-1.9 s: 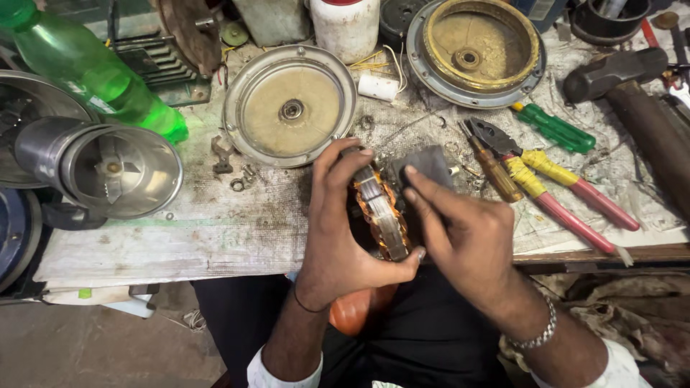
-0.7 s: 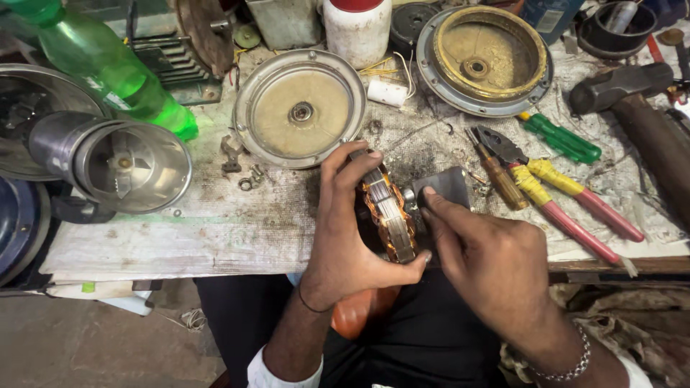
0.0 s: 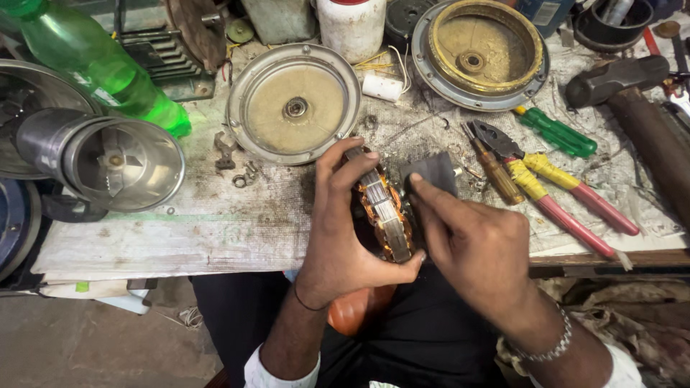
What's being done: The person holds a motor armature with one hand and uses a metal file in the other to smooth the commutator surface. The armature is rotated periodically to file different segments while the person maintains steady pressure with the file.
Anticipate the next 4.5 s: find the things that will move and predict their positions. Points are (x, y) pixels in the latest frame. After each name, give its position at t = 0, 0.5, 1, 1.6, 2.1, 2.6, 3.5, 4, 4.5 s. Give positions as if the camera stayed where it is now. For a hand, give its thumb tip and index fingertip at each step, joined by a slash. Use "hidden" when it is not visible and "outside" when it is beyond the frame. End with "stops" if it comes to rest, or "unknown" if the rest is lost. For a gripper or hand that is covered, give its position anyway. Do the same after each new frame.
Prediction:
copper-wound motor armature: (382, 209) (393, 205) (403, 206) (397, 210) (400, 202) (397, 215) (385, 211) (375, 215) (379, 235)
dark gray sandpaper piece: (431, 177) (432, 177) (443, 178) (435, 174) (438, 170) (435, 180) (427, 175) (437, 177) (493, 187)
left hand: (416, 252)/(373, 154) (424, 252)/(388, 155) (430, 260)/(400, 157) (422, 259)/(389, 161) (423, 256)/(398, 157) (424, 262)/(390, 165) (413, 259)/(374, 160) (414, 269)/(351, 152) (414, 286)/(347, 168)
right hand: (420, 204)/(416, 178) (427, 209)/(421, 183) (431, 207)/(425, 186) (428, 202)/(423, 177) (431, 200)/(430, 180) (429, 204)/(425, 183) (418, 199)/(418, 181) (424, 202)/(426, 171) (479, 182)/(561, 101)

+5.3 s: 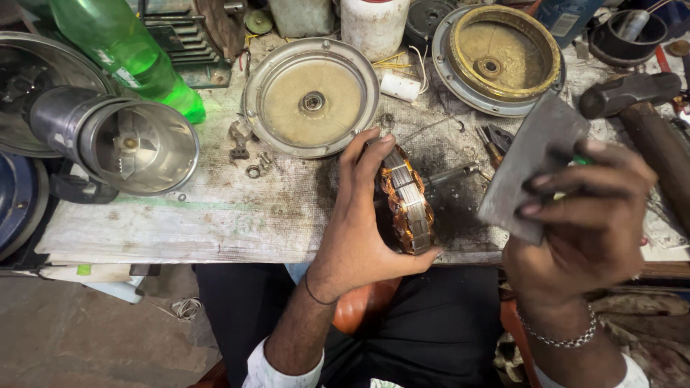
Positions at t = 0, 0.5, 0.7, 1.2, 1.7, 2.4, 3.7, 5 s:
dark gray sandpaper piece: (533, 165) (526, 182) (522, 181) (516, 184) (512, 184) (500, 196) (457, 163) (449, 195)
left hand: (435, 254)/(388, 137) (438, 263)/(388, 143) (437, 259)/(387, 140) (436, 262)/(387, 143) (438, 262)/(386, 142) (435, 263)/(384, 142) (423, 259)/(368, 142) (427, 254)/(375, 138)
right hand: (512, 189)/(544, 202) (485, 240)/(536, 232) (494, 239)/(539, 236) (493, 218)/(532, 229) (486, 216)/(527, 227) (471, 248)/(524, 244) (446, 187)/(471, 137) (452, 178)/(467, 146)

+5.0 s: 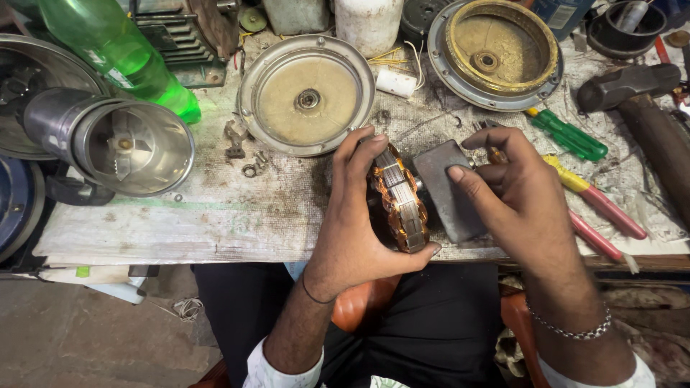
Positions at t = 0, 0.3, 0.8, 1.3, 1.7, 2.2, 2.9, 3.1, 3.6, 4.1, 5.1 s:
dark gray sandpaper piece: (451, 190) (451, 188) (451, 191) (462, 178) (461, 165) (465, 161) (462, 157) (462, 156) (482, 143) (478, 141) (484, 139)
right hand: (454, 173)/(468, 141) (453, 178)/(470, 123) (452, 183)/(462, 139) (467, 173)/(478, 120) (498, 155)/(491, 114) (501, 158)/(500, 114) (480, 176)/(497, 112) (470, 184)/(497, 112) (467, 191)/(509, 93) stops

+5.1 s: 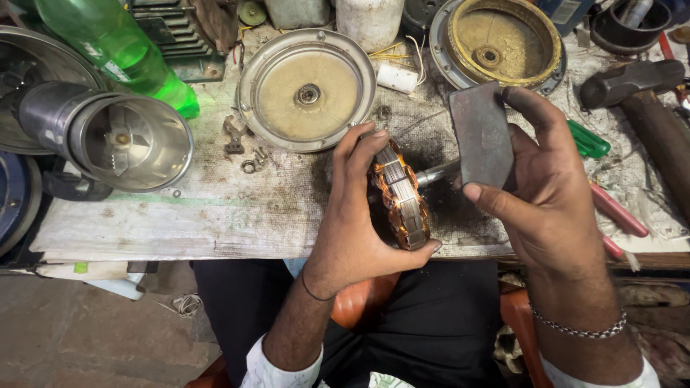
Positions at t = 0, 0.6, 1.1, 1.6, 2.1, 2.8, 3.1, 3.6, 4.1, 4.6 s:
dark gray sandpaper piece: (482, 138) (499, 132) (494, 147) (490, 151) (497, 157) (513, 162) (522, 163) (484, 125) (461, 136) (458, 146)
right hand: (468, 191)/(510, 93) (482, 162)/(540, 81) (492, 159)/(534, 94) (487, 164)/(514, 115) (496, 158)/(519, 118) (510, 165)/(528, 152) (514, 178)/(523, 166) (482, 160)/(489, 148) (440, 176)/(448, 140) (429, 184)/(428, 155)

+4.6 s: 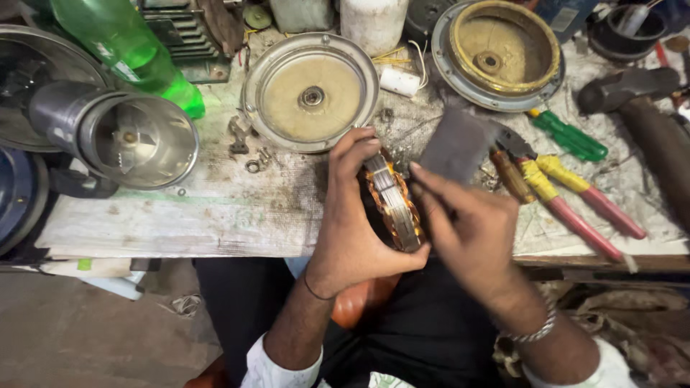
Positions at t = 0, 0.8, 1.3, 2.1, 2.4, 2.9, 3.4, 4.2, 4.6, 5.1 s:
copper-wound motor armature: (391, 200) (387, 191) (388, 195) (382, 200) (394, 194) (378, 205) (390, 198) (375, 194) (372, 195) (378, 195)
dark gray sandpaper piece: (457, 149) (496, 123) (472, 140) (447, 147) (512, 125) (473, 143) (471, 141) (491, 128) stops
left hand: (426, 239)/(373, 141) (421, 229)/(370, 140) (419, 236)/(369, 143) (419, 242)/(367, 145) (423, 235)/(376, 141) (417, 243)/(374, 158) (421, 242)/(376, 154) (413, 248)/(347, 132) (417, 256)/(346, 126) (422, 264)/(348, 127)
right hand: (428, 186)/(428, 158) (447, 160)/(449, 140) (439, 177)/(431, 172) (426, 193)/(417, 177) (450, 157)/(450, 144) (444, 168)/(440, 160) (430, 176)/(423, 165) (440, 163)/(443, 144) (439, 163)/(437, 149) (437, 162)/(437, 148)

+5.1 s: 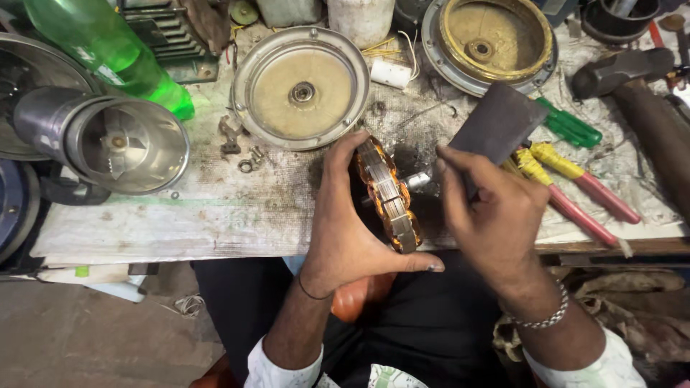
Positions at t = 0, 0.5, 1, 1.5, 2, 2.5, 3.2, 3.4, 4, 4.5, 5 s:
copper-wound motor armature: (387, 195) (396, 202) (396, 202) (388, 191) (384, 191) (373, 200) (390, 192) (385, 194) (386, 201) (392, 194) (381, 193)
dark gray sandpaper piece: (496, 127) (463, 143) (444, 148) (491, 125) (461, 135) (454, 154) (476, 140) (498, 129) (508, 129) (503, 138) (501, 135)
left hand: (433, 260)/(355, 129) (435, 266)/(368, 141) (434, 268)/(371, 147) (429, 251)/(354, 135) (422, 242)/(369, 145) (418, 243)/(347, 146) (418, 242)/(345, 146) (426, 237)/(352, 144) (425, 240)/(357, 138) (434, 241)/(356, 139) (426, 240)/(349, 131)
right hand: (443, 160)/(443, 147) (434, 187)/(428, 175) (424, 199)/(416, 187) (442, 168)/(439, 150) (425, 184)/(418, 163) (417, 195)/(412, 172) (418, 188)/(412, 165) (437, 160)/(437, 150) (455, 157)/(454, 127) (456, 180)/(445, 140) (447, 168)/(436, 131)

